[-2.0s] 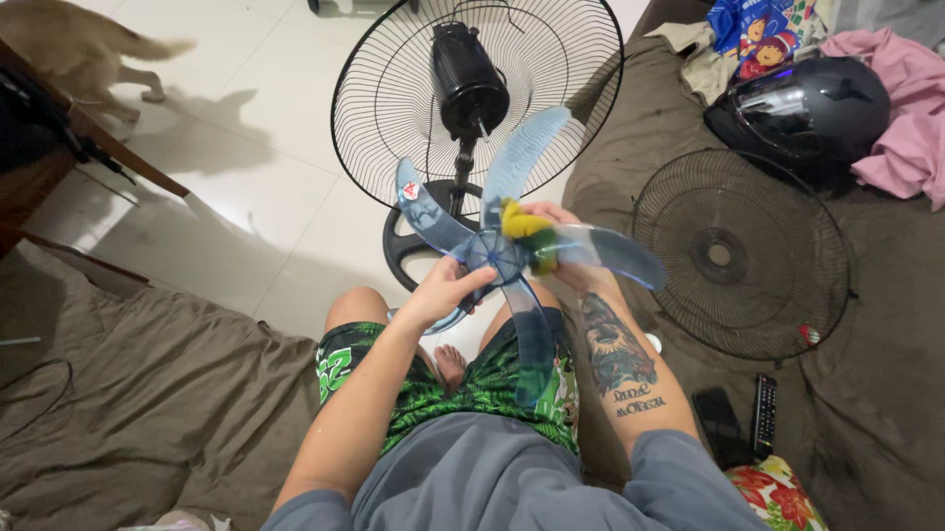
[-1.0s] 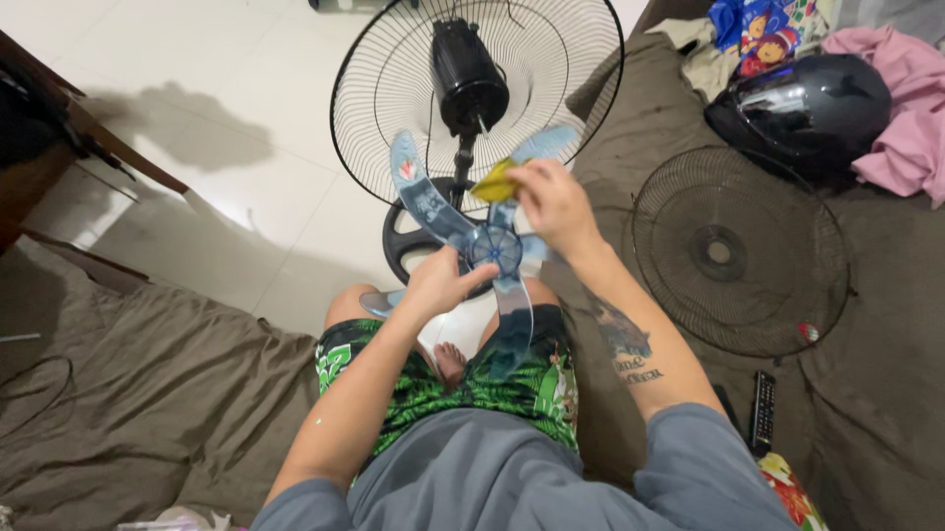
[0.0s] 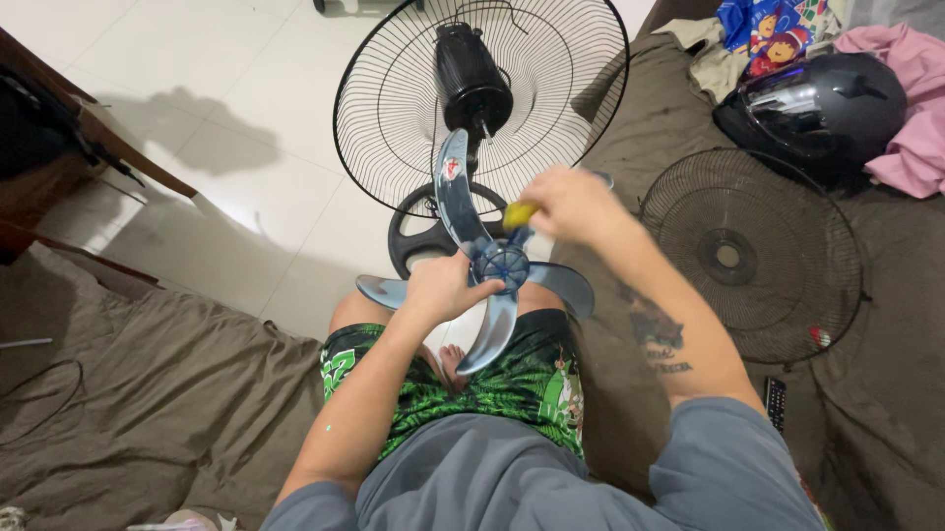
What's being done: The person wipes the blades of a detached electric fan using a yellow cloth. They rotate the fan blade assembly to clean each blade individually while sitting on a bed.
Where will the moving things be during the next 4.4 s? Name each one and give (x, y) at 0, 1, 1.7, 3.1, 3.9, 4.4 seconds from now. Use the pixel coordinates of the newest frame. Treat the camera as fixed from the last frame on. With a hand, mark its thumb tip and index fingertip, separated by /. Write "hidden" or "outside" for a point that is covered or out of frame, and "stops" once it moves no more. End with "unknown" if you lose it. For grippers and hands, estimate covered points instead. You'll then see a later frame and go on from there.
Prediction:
translucent blue fan blade assembly: (502, 267) (487, 239) (506, 264) (488, 203) (479, 199) (467, 183)
yellow cloth: (518, 215) (538, 184) (474, 152) (475, 223) (524, 211) (507, 214)
left hand: (500, 290)/(471, 252) (490, 262)/(455, 248) (514, 296)/(480, 269) (478, 230)/(475, 219) (451, 213)/(475, 226) (440, 208)/(480, 221)
right hand: (537, 215)/(525, 202) (538, 191)/(546, 174) (505, 180)/(494, 150) (498, 248)/(491, 221) (533, 244)/(528, 214) (507, 246)/(504, 223)

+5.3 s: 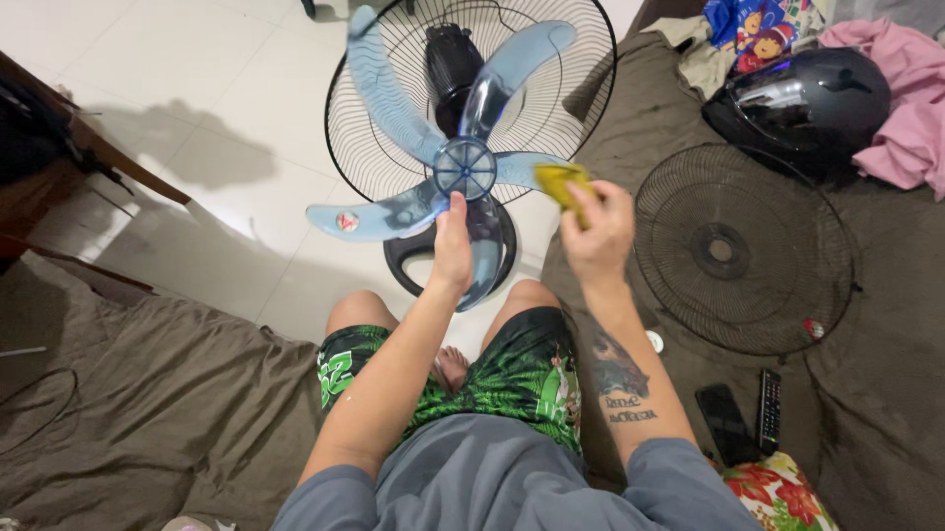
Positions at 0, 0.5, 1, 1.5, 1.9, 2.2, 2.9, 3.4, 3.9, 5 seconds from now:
translucent blue fan blade assembly: (465, 168) (438, 154) (511, 207) (508, 219) (500, 213) (495, 216) (498, 217) (502, 221) (488, 213) (487, 221)
yellow cloth: (563, 186) (611, 207) (554, 219) (531, 228) (560, 211) (568, 210) (532, 209) (532, 261) (564, 215) (547, 264)
left hand: (451, 194)/(470, 207) (466, 188)/(462, 183) (512, 240)/(509, 214) (516, 251)/(500, 198) (478, 229)/(500, 228) (469, 223)/(495, 216) (491, 226)/(496, 209) (507, 249)/(492, 196) (478, 225)/(477, 199) (471, 225)/(487, 220)
right hand: (573, 210)/(575, 185) (624, 210)/(627, 186) (560, 245)/(548, 212) (518, 247)/(533, 226) (548, 219)/(567, 188) (558, 216)/(580, 178) (532, 233)/(521, 202) (521, 230)/(512, 207) (556, 222)/(562, 186) (541, 249)/(555, 238)

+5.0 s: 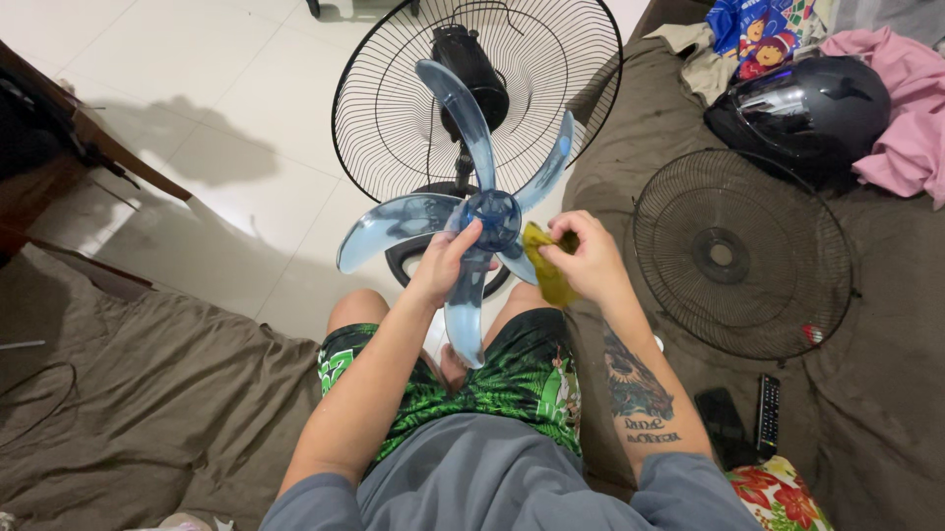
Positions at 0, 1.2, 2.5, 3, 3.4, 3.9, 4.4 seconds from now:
translucent blue fan blade assembly: (490, 220) (496, 227) (484, 214) (486, 213) (485, 217) (493, 231) (487, 240)
yellow cloth: (549, 264) (523, 269) (513, 264) (509, 266) (514, 267) (511, 285) (503, 285)
left hand: (475, 224)/(491, 219) (491, 237)/(490, 206) (482, 223)/(490, 218) (483, 225)/(475, 203) (482, 227)/(478, 206) (487, 242)/(485, 218) (486, 253)/(484, 227)
right hand: (544, 249)/(558, 238) (523, 259)/(516, 228) (521, 247)/(516, 200) (519, 244)/(517, 195) (523, 245)/(517, 202) (521, 255)/(509, 215) (517, 259)/(506, 228)

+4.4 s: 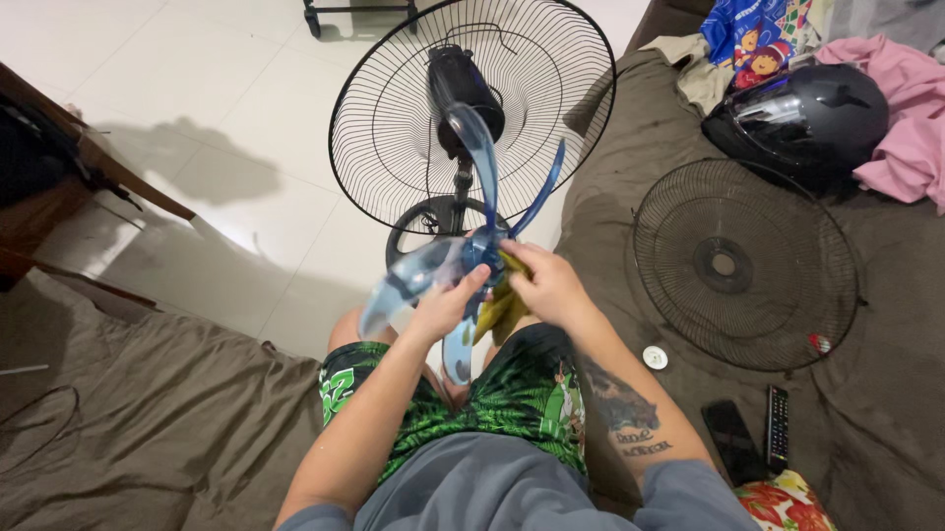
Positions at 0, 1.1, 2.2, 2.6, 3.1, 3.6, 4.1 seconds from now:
translucent blue fan blade assembly: (486, 255) (451, 248) (467, 246) (461, 236) (470, 245) (471, 245) (456, 236)
yellow cloth: (503, 299) (471, 321) (489, 288) (504, 288) (492, 303) (493, 298) (500, 295)
left hand: (485, 269)/(483, 242) (455, 277)/(458, 259) (454, 266)/(468, 273) (447, 250)/(465, 253) (468, 265)/(474, 271) (474, 267)/(457, 243) (452, 246)/(464, 250)
right hand: (516, 273)/(505, 243) (481, 283)/(472, 248) (496, 284)/(485, 258) (527, 252)/(523, 220) (509, 270)/(492, 243) (505, 273)/(493, 242) (514, 264)/(506, 217)

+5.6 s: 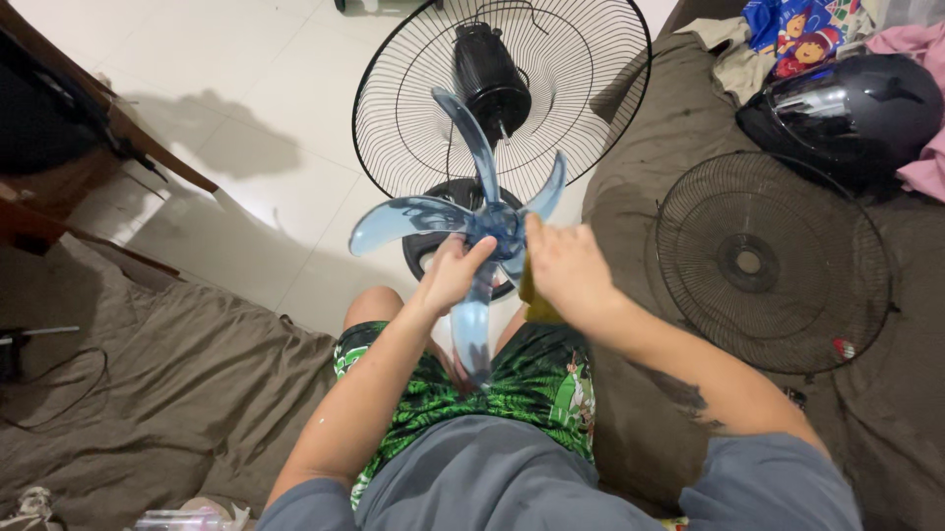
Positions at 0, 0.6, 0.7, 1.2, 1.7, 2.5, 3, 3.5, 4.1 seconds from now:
yellow cloth: (534, 294) (551, 265) (553, 263) (542, 275) (518, 277) (543, 261) (535, 271) (544, 251) (515, 275)
left hand: (492, 241)/(496, 247) (472, 250)/(482, 237) (471, 251)/(478, 230) (487, 244)/(489, 249) (501, 256)/(491, 269) (490, 244)/(492, 248) (491, 247)/(501, 247) (492, 246)/(491, 225) (498, 247)/(496, 236)
right hand: (541, 253)/(536, 216) (570, 251)/(579, 238) (580, 243)/(591, 231) (550, 238)/(555, 224) (520, 243)/(521, 205) (558, 234)/(572, 203) (525, 245)/(539, 226) (507, 284)/(528, 208) (500, 299)/(498, 218)

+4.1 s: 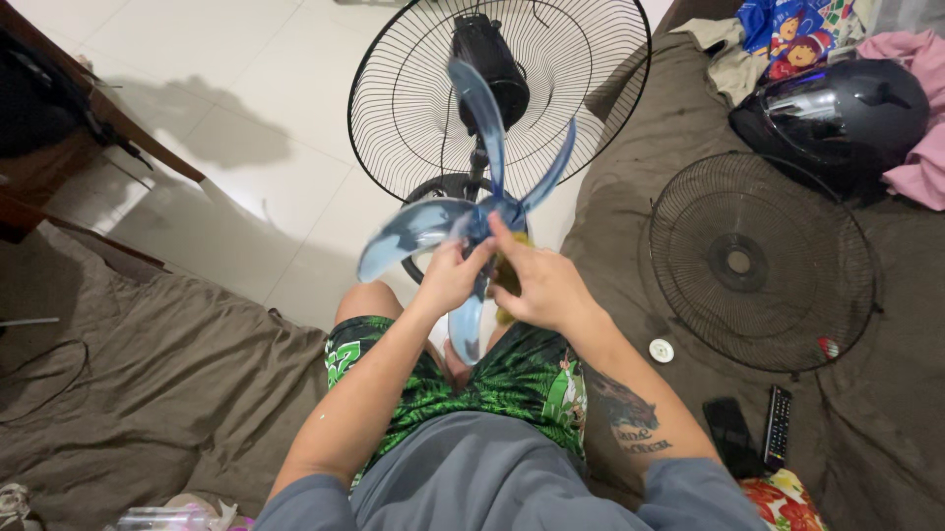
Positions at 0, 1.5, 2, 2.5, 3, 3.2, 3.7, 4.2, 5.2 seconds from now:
yellow cloth: (511, 271) (528, 258) (527, 269) (553, 258) (507, 281) (508, 287) (527, 310) (521, 256) (526, 289)
left hand: (493, 243)/(491, 232) (485, 232)/(495, 249) (474, 227)/(491, 234) (464, 216)/(493, 219) (481, 235)/(497, 239) (472, 226)/(495, 235) (471, 221)/(496, 224) (452, 216)/(485, 227) (480, 233)/(496, 238)
right hand: (495, 295)/(494, 214) (497, 284)/(528, 201) (481, 294)/(489, 213) (474, 296)/(502, 214) (482, 289)/(511, 202) (493, 281)/(519, 189) (479, 303)/(491, 214) (501, 262)/(517, 206) (533, 232)/(527, 218)

